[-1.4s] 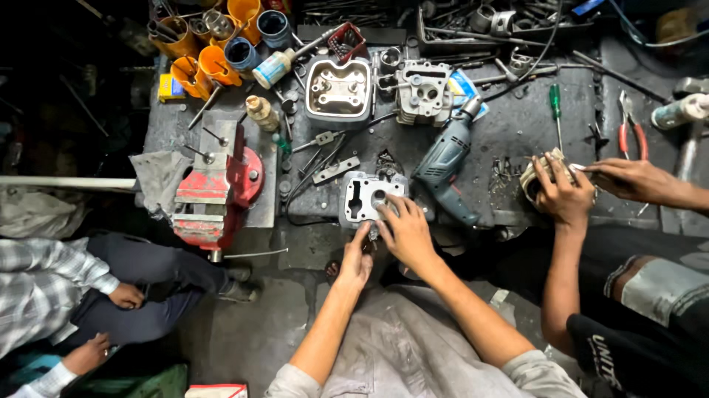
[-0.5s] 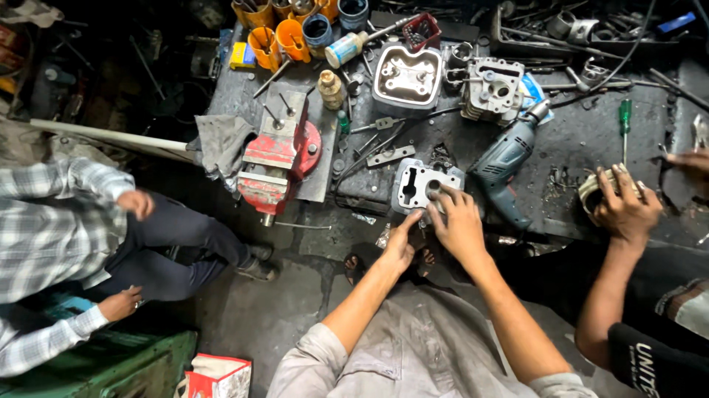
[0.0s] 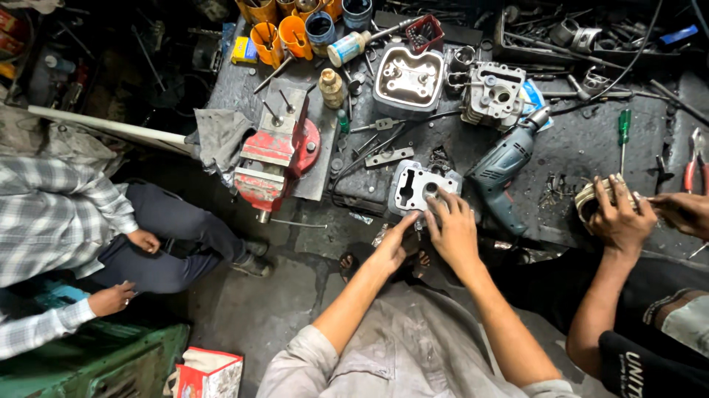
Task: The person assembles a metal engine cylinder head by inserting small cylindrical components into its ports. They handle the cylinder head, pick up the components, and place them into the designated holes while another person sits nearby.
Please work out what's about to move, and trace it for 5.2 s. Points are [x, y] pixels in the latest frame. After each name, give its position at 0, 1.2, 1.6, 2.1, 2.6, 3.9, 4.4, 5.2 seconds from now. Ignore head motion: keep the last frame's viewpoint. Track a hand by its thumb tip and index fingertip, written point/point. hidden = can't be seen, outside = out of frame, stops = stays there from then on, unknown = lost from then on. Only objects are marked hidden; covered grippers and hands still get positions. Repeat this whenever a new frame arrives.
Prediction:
silver cylinder head with flat squared face: [425, 190] [466, 189] [510, 189] [485, 181] stops
finned silver cylinder head: [494, 93] [494, 93] [494, 93] [494, 93] [494, 93] [494, 93] [494, 93] [482, 61]
teal electric drill: [502, 163] [563, 172] [552, 166] stops
dark steel engine valve: [271, 113] [271, 113] [271, 113] [271, 113] [272, 108] [522, 116] [548, 123] hidden
dark steel engine valve: [285, 101] [285, 101] [285, 101] [285, 101] [290, 98] [518, 126] [534, 137] [534, 137]
left hand: [414, 215]/[420, 215] [446, 187]/[436, 158] [491, 187]/[479, 159] [417, 195]/[415, 186] [306, 228]/[307, 221] [205, 179]/[202, 179] [219, 154]/[215, 150] [223, 204]/[223, 200]
right hand: [428, 213]/[432, 198] [528, 205]/[587, 176] [587, 160]/[586, 153] [405, 134]/[398, 130] [269, 110]/[257, 94] [519, 118]/[522, 109] [545, 122]/[550, 113] [484, 91]/[475, 25]

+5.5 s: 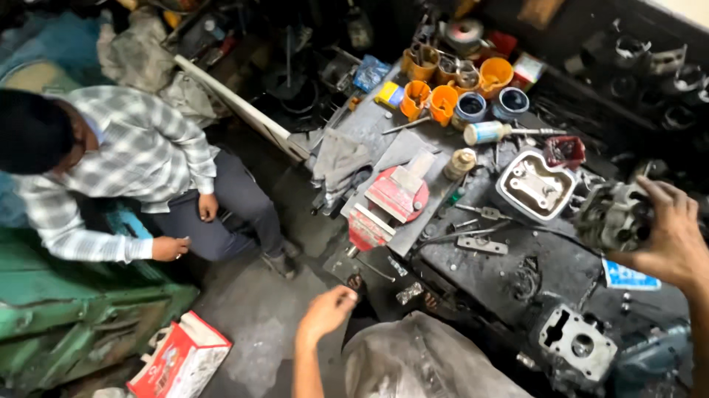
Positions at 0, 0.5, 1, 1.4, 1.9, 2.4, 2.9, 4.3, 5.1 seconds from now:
finned silver cylinder head: [615, 217] [384, 232] [371, 217] [376, 219] [375, 217] [368, 213] [377, 213] [367, 231] [377, 228]
thin steel vise handle: [374, 269] hidden hidden hidden hidden [366, 280] [351, 275] [368, 296] [341, 276]
left hand: [351, 300]/[350, 298] [403, 275]/[406, 287] [338, 219]/[333, 198] [348, 208]/[353, 182] [346, 247]/[334, 228] [380, 282]/[384, 279] [354, 269]/[322, 252] [384, 316]/[353, 286] [337, 285]/[292, 261]
right hand: [609, 262]/[636, 185] [423, 247]/[357, 214] [416, 238]/[350, 214] [402, 232]/[399, 188] [375, 272]/[408, 191] [369, 255]/[394, 198] [379, 253]/[410, 200] [376, 279]/[389, 218] [380, 268]/[400, 222]

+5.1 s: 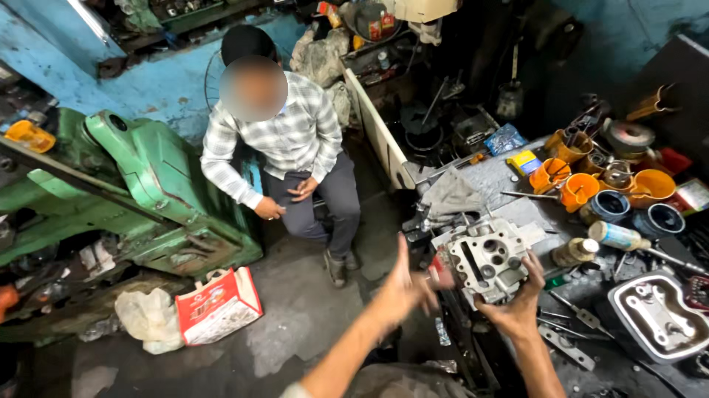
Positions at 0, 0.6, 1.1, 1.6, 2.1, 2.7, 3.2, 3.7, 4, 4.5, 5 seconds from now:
finned silver cylinder head: [491, 260] [490, 258] [505, 228] [504, 243] [503, 257] [489, 254] [496, 254] [499, 255] [492, 255] [488, 260] [500, 252]
thin steel vise handle: [427, 285] [444, 328] [417, 281] [428, 237] [423, 271] [418, 311] [408, 253] [416, 272] [407, 284] [398, 248] [426, 317]
left hand: [427, 288]/[396, 246] [440, 342]/[423, 297] [429, 276]/[411, 242] [427, 214]/[400, 188] [445, 338]/[425, 287] [425, 320]/[414, 280] [399, 232]/[386, 204] [408, 280]/[392, 235] [424, 283]/[414, 264] [391, 230]/[359, 207] [430, 338]/[410, 288]
right hand: [477, 297]/[528, 263] [474, 299]/[526, 263] [432, 297]/[463, 251] unknown

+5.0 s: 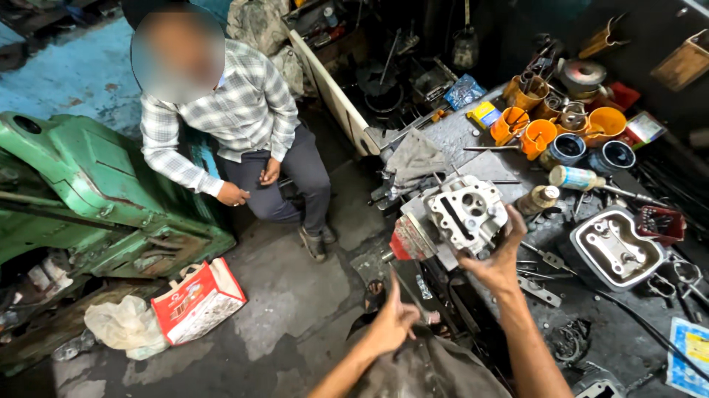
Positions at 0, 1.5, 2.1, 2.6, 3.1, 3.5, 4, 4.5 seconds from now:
finned silver cylinder head: [468, 214] [449, 229] [450, 225] stops
thin steel vise handle: [405, 287] [393, 285] [373, 236] [372, 232] [396, 288] [392, 272] [378, 268] hidden
left hand: [411, 306]/[385, 262] [396, 275]/[392, 268] [364, 214]/[351, 192] [347, 197]/[356, 189] [441, 330]/[443, 323] [425, 268]/[418, 241] [371, 240]/[389, 233] [387, 265]/[408, 270]
right hand: [455, 250]/[509, 204] [435, 265]/[478, 224] [436, 265]/[476, 220] [435, 268]/[473, 221] [435, 274]/[476, 225] [437, 271]/[478, 221] [435, 260]/[482, 238] [435, 266]/[481, 224]

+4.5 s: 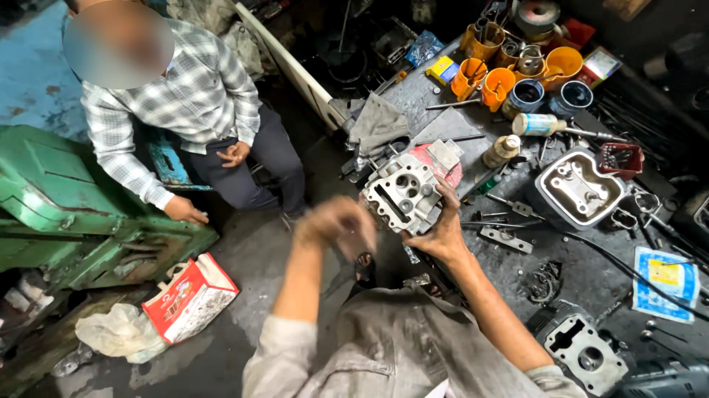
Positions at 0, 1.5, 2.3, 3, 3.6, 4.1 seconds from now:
steel engine valve with shiny stem: hidden [462, 170] [415, 189] [408, 211] [401, 210] [407, 212]
left hand: [347, 244]/[370, 244] [380, 258]/[352, 230] [361, 261]/[365, 260] [387, 230]/[404, 222] [395, 236]/[403, 220] [395, 232]/[401, 227]
right hand: [401, 236]/[438, 188] [464, 159]/[471, 152] [418, 189]/[417, 181] [432, 206]/[411, 194] [426, 218]/[404, 199] [416, 213]/[397, 190]

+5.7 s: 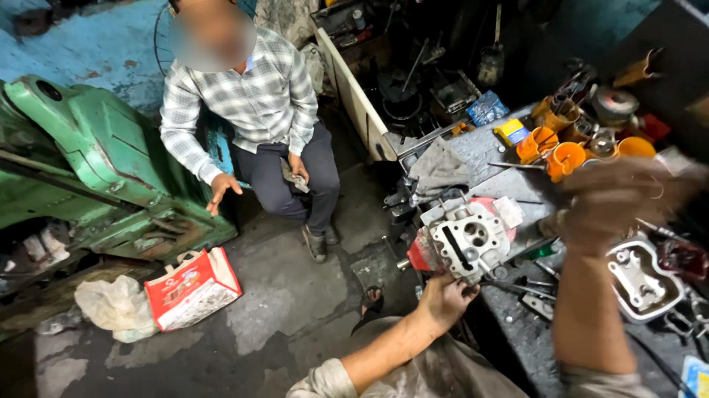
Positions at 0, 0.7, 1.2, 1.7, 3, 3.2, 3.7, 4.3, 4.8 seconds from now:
steel engine valve with shiny stem: hidden [556, 316] [521, 346] [542, 330] [505, 234] stops
left hand: [454, 271]/[462, 262] [400, 332]/[385, 327] [512, 351]/[506, 346] [536, 332]/[541, 322] [511, 235]/[510, 226] stops
right hand: [532, 210]/[542, 182] [559, 323]/[556, 315] [539, 365]/[538, 356] [571, 330]/[567, 319] [597, 181]/[604, 176] [608, 183]/[624, 169] [646, 207]/[662, 196] stops

